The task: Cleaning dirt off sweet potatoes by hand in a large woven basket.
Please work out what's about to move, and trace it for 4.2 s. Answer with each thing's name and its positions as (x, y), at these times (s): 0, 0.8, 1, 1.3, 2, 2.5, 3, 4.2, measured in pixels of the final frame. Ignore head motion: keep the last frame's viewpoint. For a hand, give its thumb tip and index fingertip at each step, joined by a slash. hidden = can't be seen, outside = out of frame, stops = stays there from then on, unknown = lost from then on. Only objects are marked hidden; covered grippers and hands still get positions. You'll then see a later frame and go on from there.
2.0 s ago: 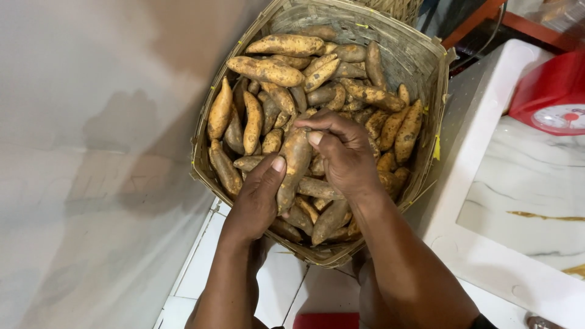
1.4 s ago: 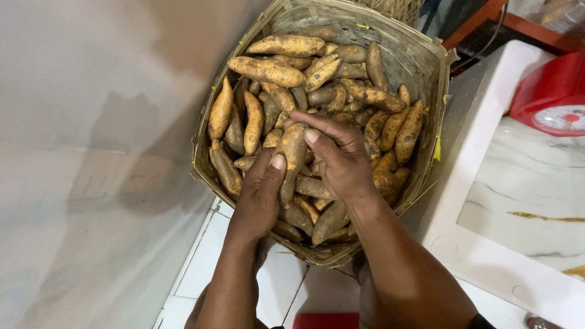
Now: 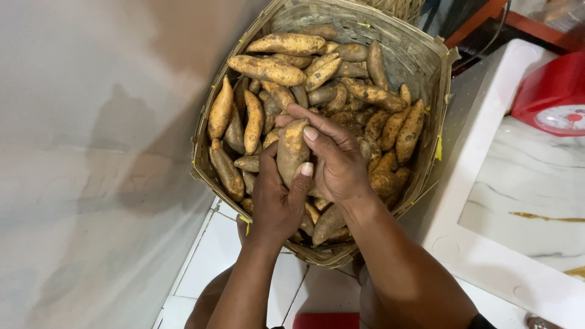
left hand: (305, 168)/(288, 142) (306, 166)/(302, 139) (305, 170)/(293, 142) (307, 170)/(287, 141) (306, 167)/(283, 134) (304, 170)/(279, 142) (296, 163)/(278, 127) (277, 165)/(286, 136)
right hand: (304, 136)/(291, 108) (318, 136)/(296, 110) (309, 138)/(288, 110) (311, 139)/(289, 114) (309, 143)/(286, 114) (313, 141)/(289, 120) (311, 137)/(291, 110) (324, 111)/(315, 112)

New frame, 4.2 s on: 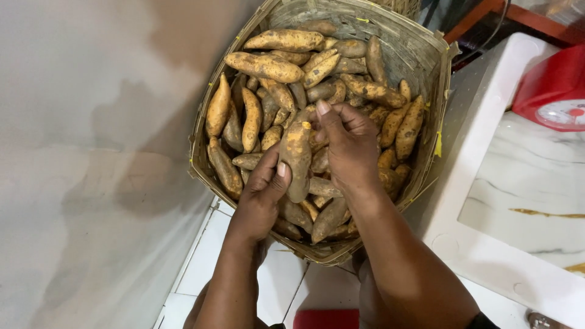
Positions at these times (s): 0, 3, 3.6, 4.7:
dirt-covered brown sweet potato with an orange tip: (296, 162) (360, 124) (317, 143) (310, 150)
left hand: (275, 163)/(285, 134) outside/(361, 266) (313, 148)/(318, 137) (310, 161)/(305, 153)
right hand: (322, 108)/(313, 109) (404, 88)/(378, 92) (334, 107)/(315, 109) (342, 95)/(302, 123)

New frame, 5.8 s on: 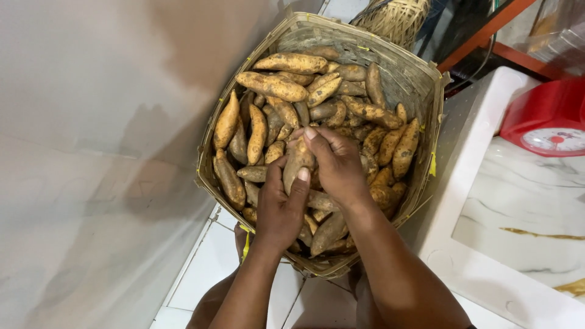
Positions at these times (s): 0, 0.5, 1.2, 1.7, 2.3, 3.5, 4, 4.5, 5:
dirt-covered brown sweet potato with an orange tip: (298, 167) (300, 166) (305, 179) (300, 184) (304, 184) (294, 180) (297, 180) (297, 176) (290, 169)
left hand: (302, 172)/(294, 157) (307, 174)/(292, 156) (290, 169)/(312, 169) (282, 169)/(318, 182) (288, 169)/(320, 186) (279, 167)/(297, 163) (282, 170)/(303, 169) (286, 162)/(303, 164) (278, 163)/(294, 170)
right hand: (304, 132)/(292, 131) (319, 123)/(295, 129) (332, 120)/(309, 128) (328, 122)/(296, 138) (330, 120)/(296, 152) (306, 143)/(298, 124) (311, 145)/(305, 133) (328, 124)/(320, 129) (307, 134)/(302, 129)

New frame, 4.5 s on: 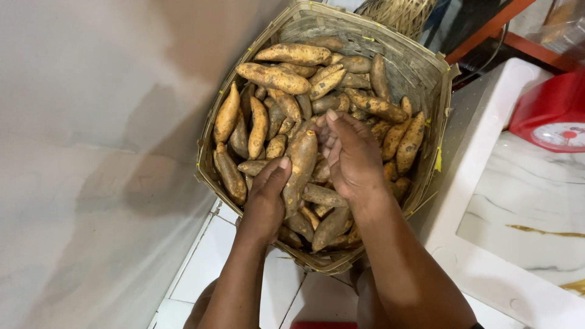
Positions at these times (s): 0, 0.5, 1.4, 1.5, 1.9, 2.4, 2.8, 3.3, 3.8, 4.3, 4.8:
dirt-covered brown sweet potato with an orange tip: (299, 171) (291, 163) (306, 157) (298, 155) (319, 164) (297, 163) (289, 157) (298, 154) (317, 164) (298, 151) (332, 165)
left hand: (287, 157)/(305, 159) (279, 158)/(295, 164) (304, 161)/(316, 169) (304, 164)/(308, 161) (333, 176)/(319, 169) (291, 166)/(306, 164) (275, 157)/(291, 157) (281, 155)/(296, 155) (315, 166)/(311, 151) (308, 153)/(320, 165) (336, 180)/(324, 179)
right hand: (330, 117)/(322, 122) (309, 128)/(304, 122) (329, 119)/(302, 123) (291, 145)/(289, 129) (336, 114)/(303, 145) (301, 140)/(281, 129) (288, 146)/(283, 131) (292, 148)/(289, 132) (315, 121)/(298, 138) (279, 151)/(290, 124) (345, 112)/(323, 147)

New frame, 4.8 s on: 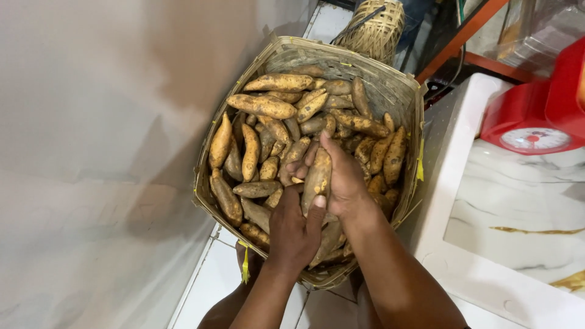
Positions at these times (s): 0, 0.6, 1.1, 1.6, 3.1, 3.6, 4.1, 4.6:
dirt-covered brown sweet potato with an orange tip: (316, 183) (314, 186) (301, 175) (287, 167) (296, 177) (276, 166) (315, 189) (311, 180)
left hand: (321, 196)/(311, 196) (315, 193)/(314, 200) (305, 190)/(298, 194) (272, 173)/(282, 178) (305, 191)/(295, 184) (271, 178)/(279, 180) (298, 181)/(318, 196) (314, 183)/(313, 176)
right hand: (323, 134)/(307, 167) (316, 133)/(299, 161) (308, 142)/(283, 162) (269, 177)/(269, 160) (305, 152)/(282, 171) (279, 168)/(266, 156) (332, 135)/(302, 164) (319, 142)/(295, 157)

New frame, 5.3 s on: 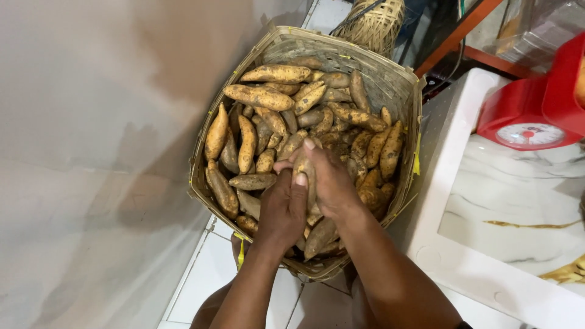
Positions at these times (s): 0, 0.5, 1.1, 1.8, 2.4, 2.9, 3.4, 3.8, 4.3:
dirt-covered brown sweet potato with an orange tip: (304, 178) (279, 169) (298, 181) (295, 183) (292, 182) (280, 181) (283, 181) (284, 179) (278, 180)
left hand: (303, 177)/(310, 180) (270, 166)/(296, 183) (275, 168)/(303, 188) (272, 167)/(306, 195) (268, 165)/(301, 190) (258, 164)/(290, 188) (264, 163)/(295, 185) (264, 165)/(294, 187) (258, 165)/(292, 187)
right hand: (302, 135)/(284, 161) (255, 189)/(265, 159) (322, 124)/(275, 163) (337, 127)/(279, 162) (324, 127)/(286, 144) (300, 144)/(278, 139) (307, 139)/(286, 135) (308, 129)/(301, 144) (303, 141)/(294, 143)

